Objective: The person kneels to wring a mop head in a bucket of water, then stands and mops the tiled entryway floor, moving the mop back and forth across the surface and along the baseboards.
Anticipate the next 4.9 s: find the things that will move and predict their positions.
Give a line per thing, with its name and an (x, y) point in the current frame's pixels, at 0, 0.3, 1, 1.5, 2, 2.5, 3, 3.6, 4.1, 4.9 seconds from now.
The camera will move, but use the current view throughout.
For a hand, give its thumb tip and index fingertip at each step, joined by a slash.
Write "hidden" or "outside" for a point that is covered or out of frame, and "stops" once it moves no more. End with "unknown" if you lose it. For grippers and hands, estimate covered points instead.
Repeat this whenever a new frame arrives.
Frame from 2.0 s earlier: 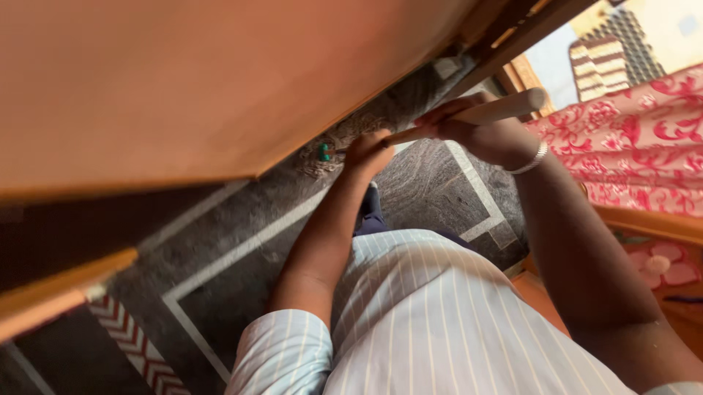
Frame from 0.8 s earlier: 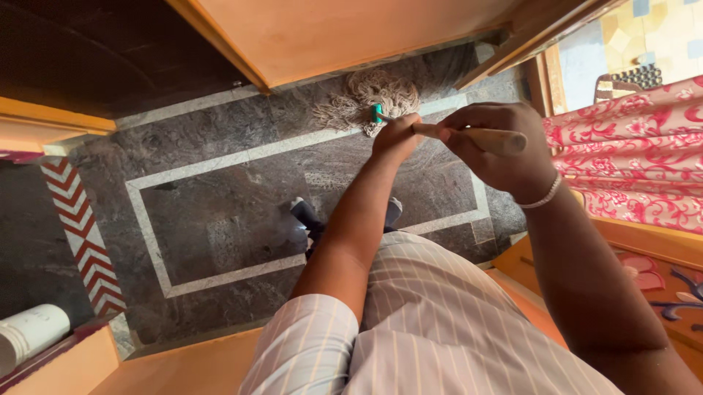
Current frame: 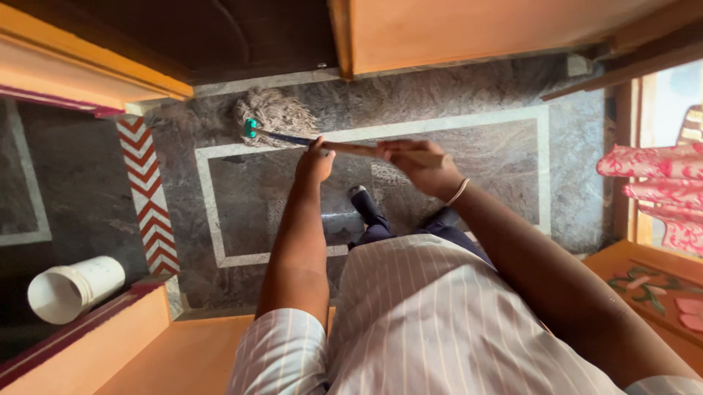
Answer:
string mop with wooden handle: (324, 145) (310, 145) (474, 140) (460, 142) (350, 150) (288, 120) (194, 117) (237, 100) (305, 113) (162, 143)
left hand: (341, 142)/(327, 124) (336, 144)/(319, 129) (488, 123)/(473, 110) (456, 136)/(449, 141) (358, 134)/(355, 135) (316, 99)/(316, 96) (232, 108)/(234, 118) (260, 94)/(261, 96) (346, 108)/(346, 104) (212, 137)/(208, 126)
right hand: (387, 158)/(378, 150) (363, 154)/(356, 148) (505, 153)/(504, 151) (525, 128)/(512, 133) (370, 153)/(373, 160) (256, 145)/(267, 145) (186, 135)/(197, 138) (226, 90)/(229, 94) (265, 116)/(282, 118) (104, 164)/(110, 162)

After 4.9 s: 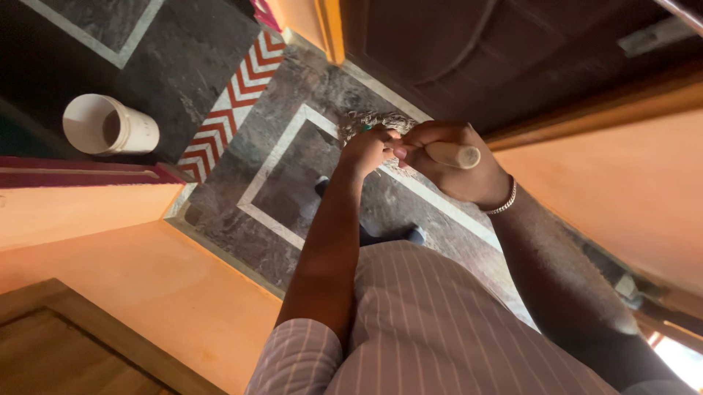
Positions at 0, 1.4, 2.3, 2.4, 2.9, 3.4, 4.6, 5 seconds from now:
string mop with wooden handle: (390, 143) (378, 199) outside outside outside outside outside outside
left hand: (397, 150)/(399, 138) (388, 194)/(386, 184) outside/(510, 394) (533, 391)/outside (616, 384)/(607, 380) outside outside outside
right hand: (399, 160)/(402, 160) (400, 251)/(398, 245) outside outside outside outside outside outside

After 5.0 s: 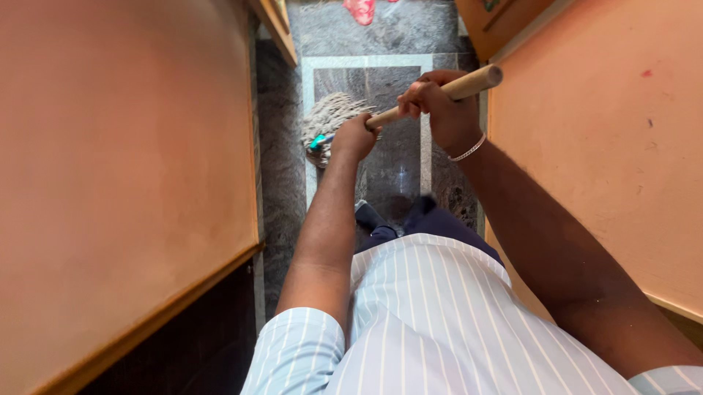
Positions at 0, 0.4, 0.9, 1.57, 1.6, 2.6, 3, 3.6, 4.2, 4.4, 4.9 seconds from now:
string mop with wooden handle: (373, 122) (368, 180) (498, 248) (436, 288) (430, 290) (402, 308) (455, 321) (412, 343) (338, 388) outside outside
left hand: (380, 127)/(373, 119) (374, 168)/(368, 164) (504, 231)/(500, 223) (433, 266)/(428, 256) (427, 267)/(422, 257) (415, 296)/(413, 278) (472, 320)/(480, 300) (417, 325)/(420, 313) (355, 354)/(350, 338) (389, 378)/(384, 355) outside
right hand: (417, 84)/(409, 105) (394, 190)/(393, 197) (542, 283)/(536, 286) (496, 322)/(486, 332) (488, 323)/(480, 333) (428, 342)/(425, 345) (443, 358)/(454, 365) (441, 386)/(432, 378) outside outside outside

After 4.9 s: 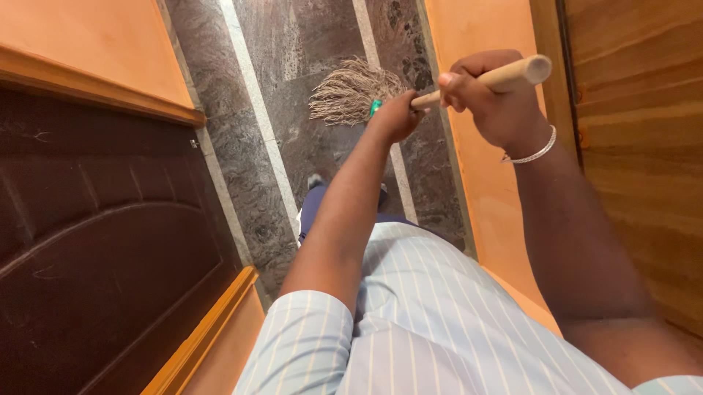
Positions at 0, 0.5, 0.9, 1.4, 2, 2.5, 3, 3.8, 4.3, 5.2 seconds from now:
string mop with wooden handle: (416, 103) (310, 156) (286, 195) (367, 191) (343, 226) (322, 261) (443, 306) (392, 355) (376, 359) outside
left hand: (433, 108)/(424, 97) (331, 147)/(324, 137) (305, 178)/(298, 174) (391, 176)/(387, 161) (360, 215)/(357, 204) (331, 235)/(329, 227) (438, 273)/(439, 266) (394, 322)/(391, 309) (379, 317)/(374, 312) (478, 393)/(482, 377)
right hand: (445, 73)/(456, 103) (324, 142)/(345, 160) (283, 199)/(308, 211) (352, 207)/(374, 220) (363, 217)/(369, 241) (336, 278)/(350, 295) (499, 358)/(499, 373) outside outside outside

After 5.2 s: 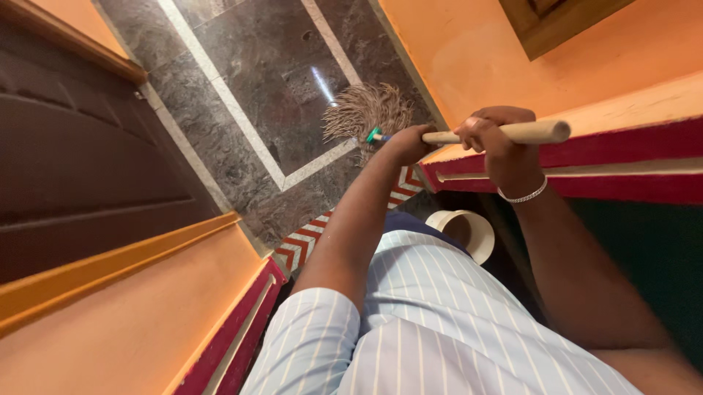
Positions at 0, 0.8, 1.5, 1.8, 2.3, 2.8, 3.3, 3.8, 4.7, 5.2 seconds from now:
string mop with wooden handle: (427, 137) (354, 224) (482, 201) (441, 213) (359, 269) (436, 254) (495, 252) (394, 331) (470, 342) (525, 327)
left hand: (448, 146)/(448, 134) (367, 215)/(361, 210) (483, 197)/(479, 186) (440, 208)/(438, 197) (360, 254)/(354, 247) (420, 232)/(420, 223) (488, 235)/(490, 224) (393, 303)/(391, 285) (464, 304)/(462, 293) (513, 301)/(512, 286)
right hand: (476, 119)/(473, 146) (398, 203)/(389, 222) (519, 217)/(517, 233) (498, 208)/(500, 227) (401, 280)/(408, 283) (490, 289)/(486, 286) (537, 285)/(535, 293) (436, 377)/(439, 377) outside (564, 394)/(568, 387)

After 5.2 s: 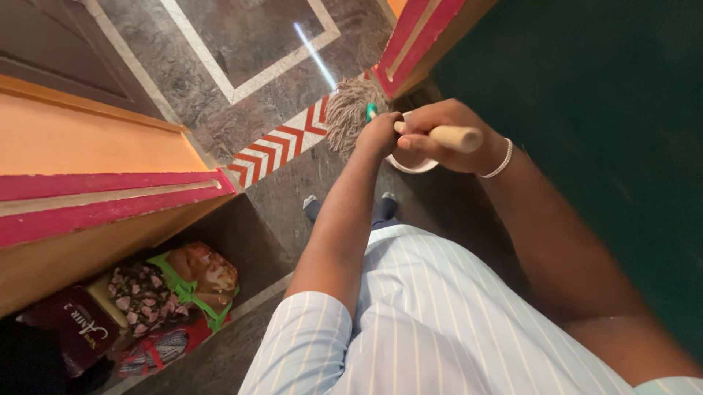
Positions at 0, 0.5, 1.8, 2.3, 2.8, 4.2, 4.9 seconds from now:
string mop with wooden handle: (400, 127) (296, 154) (273, 116) (184, 149) (168, 148) (336, 118) (321, 121)
left hand: (409, 130)/(410, 118) (317, 153)/(315, 144) (305, 120)/(306, 111) (215, 144)/(215, 141) (188, 127)/(192, 129) (366, 115)/(357, 115) (336, 131)/(337, 124)
right hand: (403, 144)/(416, 148) (321, 144)/(322, 153) (260, 120)/(283, 127) (171, 147)/(175, 150) (167, 175)/(170, 168) (317, 135)/(320, 129) (372, 78)/(364, 96)

